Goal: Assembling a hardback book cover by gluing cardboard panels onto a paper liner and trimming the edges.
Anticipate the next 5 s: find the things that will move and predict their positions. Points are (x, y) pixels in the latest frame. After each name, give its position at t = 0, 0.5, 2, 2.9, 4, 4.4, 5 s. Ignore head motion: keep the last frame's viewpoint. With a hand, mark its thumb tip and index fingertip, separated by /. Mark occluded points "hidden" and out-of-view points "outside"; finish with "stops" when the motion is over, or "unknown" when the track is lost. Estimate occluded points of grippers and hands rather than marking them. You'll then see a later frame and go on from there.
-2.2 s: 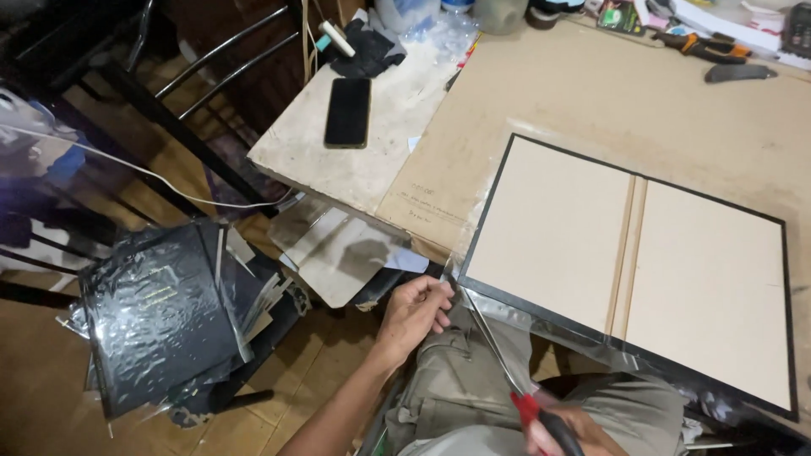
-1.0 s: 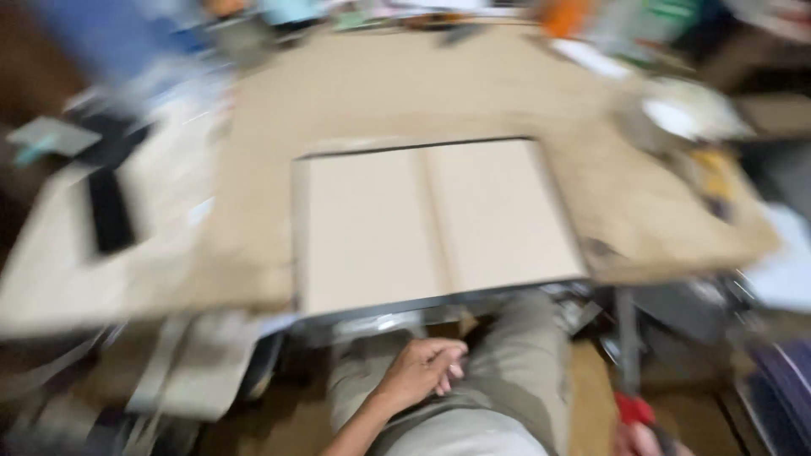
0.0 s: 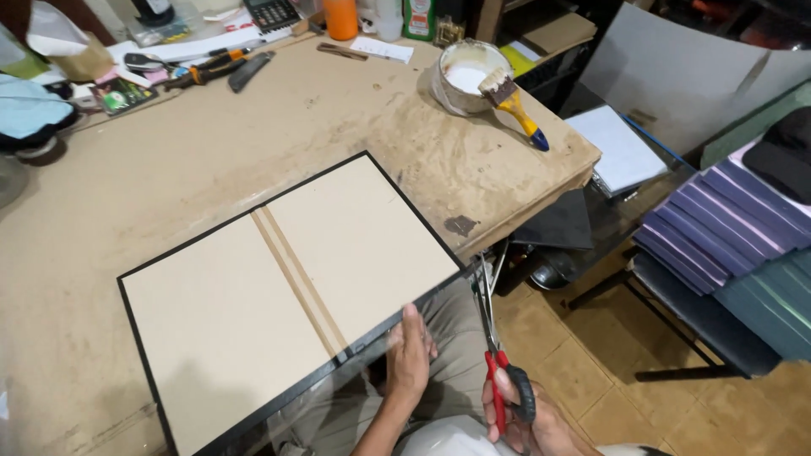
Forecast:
red and black scissors: (493, 352) (487, 350) (573, 321) (484, 167) stops
left hand: (407, 307)/(422, 345) (461, 296)/(460, 293) (486, 315)/(493, 329) (375, 340)/(404, 315) (369, 338)/(372, 325) (401, 340)/(408, 323) (410, 376)/(419, 388)
right hand: (495, 368)/(482, 397) (485, 373)/(474, 402) (572, 360)/(588, 355) (485, 289)/(470, 282) (390, 374)/(369, 334) (404, 340)/(396, 337) (406, 406)/(387, 388)

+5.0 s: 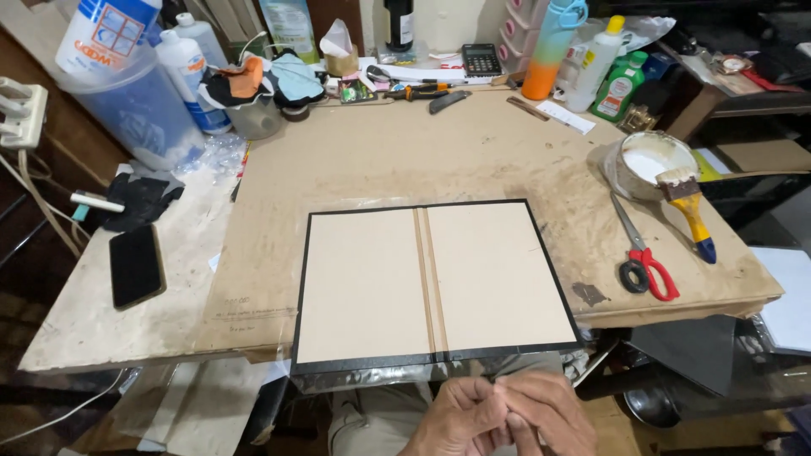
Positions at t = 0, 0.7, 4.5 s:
left hand: (502, 399)/(504, 415) (510, 413)/(507, 423) (293, 348)/(309, 346)
right hand: (510, 412)/(493, 391) (523, 436)/(511, 412) (607, 299)/(590, 286)

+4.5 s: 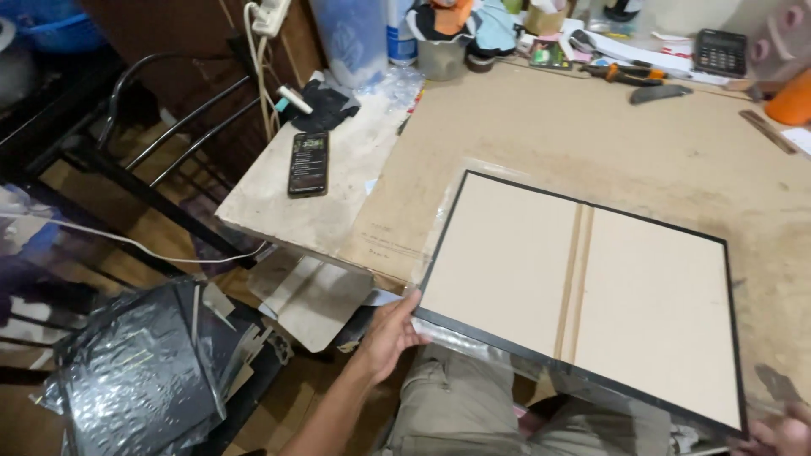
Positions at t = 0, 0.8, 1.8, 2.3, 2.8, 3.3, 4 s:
black-edged hardback book cover: (575, 285) (578, 287) (582, 262) (582, 257) (587, 246) stops
left hand: (419, 295)/(429, 299) (435, 267)/(418, 247) (443, 231)/(432, 216) (448, 226)/(435, 208) (453, 221)/(437, 203) (449, 227)/(440, 216) (453, 220)/(441, 203)
right hand: (784, 399)/(760, 373) (741, 373)/(771, 359) (750, 338)/(770, 326) (751, 326)/(771, 318) unknown

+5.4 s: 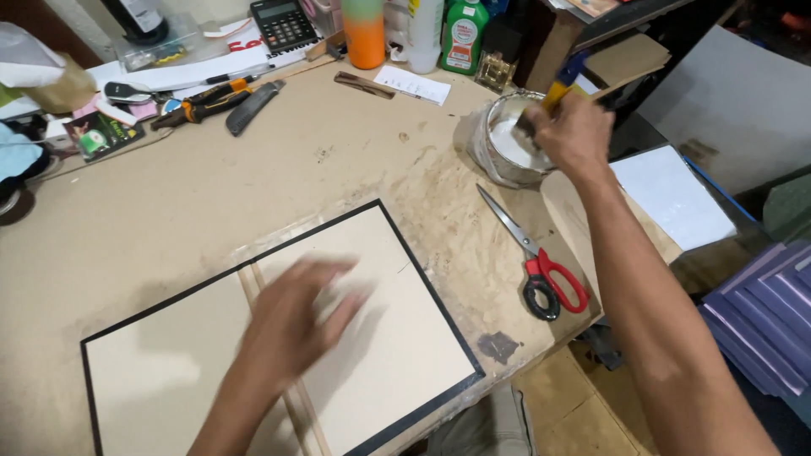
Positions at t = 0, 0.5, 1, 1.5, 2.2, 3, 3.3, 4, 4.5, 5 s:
yellow and blue glue brush: (554, 96) (625, 118) (683, 245) outside outside outside outside outside outside outside
left hand: (362, 298)/(354, 267) (490, 113)/(484, 130) (485, 154)/(448, 137) (378, 431)/(322, 342) (376, 431)/(324, 348) (377, 430)/(324, 347) (352, 435)/(323, 354) outside/(294, 387) outside/(289, 366) outside/(244, 376)
right hand: (534, 108)/(550, 117) (596, 131)/(603, 130) (663, 242)/(660, 234) outside/(488, 436) outside outside outside outside/(441, 443) outside/(424, 449) outside

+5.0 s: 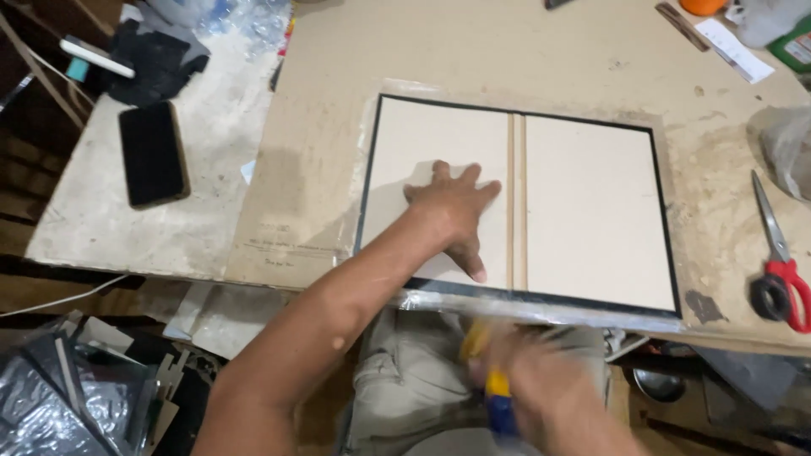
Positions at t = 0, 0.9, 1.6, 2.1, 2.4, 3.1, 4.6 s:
yellow and blue glue brush: (488, 367) (357, 383) (363, 317) (378, 354) (493, 320) (702, 380) outside
left hand: (481, 281)/(496, 185) (447, 266)/(466, 199) (447, 266)/(467, 195) (448, 268)/(470, 197) (452, 269)/(475, 188) (531, 262)/(483, 180) (559, 311)/(531, 305)
right hand: (510, 411)/(490, 362) (382, 393)/(373, 378) (382, 353)/(361, 341) (393, 374)/(394, 352) (514, 364)/(496, 367) (660, 405)/(635, 377) outside

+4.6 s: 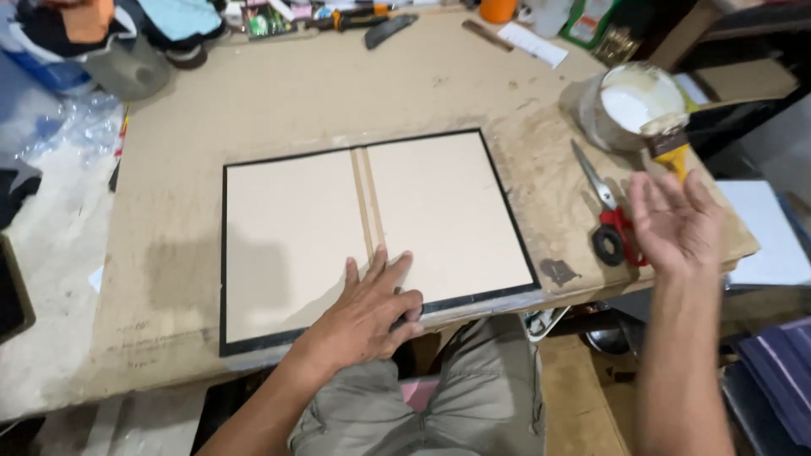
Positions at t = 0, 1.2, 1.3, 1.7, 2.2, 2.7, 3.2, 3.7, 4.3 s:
left hand: (423, 325)/(404, 326) (461, 297)/(442, 242) (458, 289)/(442, 242) (478, 293)/(450, 236) (484, 284)/(451, 232) (481, 281)/(453, 229) (382, 329)/(364, 257) (368, 308)/(361, 262) (327, 325)/(320, 267)
right hand: (691, 171)/(672, 170) (467, 298)/(445, 259) (466, 304)/(443, 259) (508, 282)/(485, 244) (496, 300)/(483, 247) (500, 298)/(483, 253) (460, 286)/(460, 239) (395, 305)/(392, 258) (353, 320)/(344, 277)

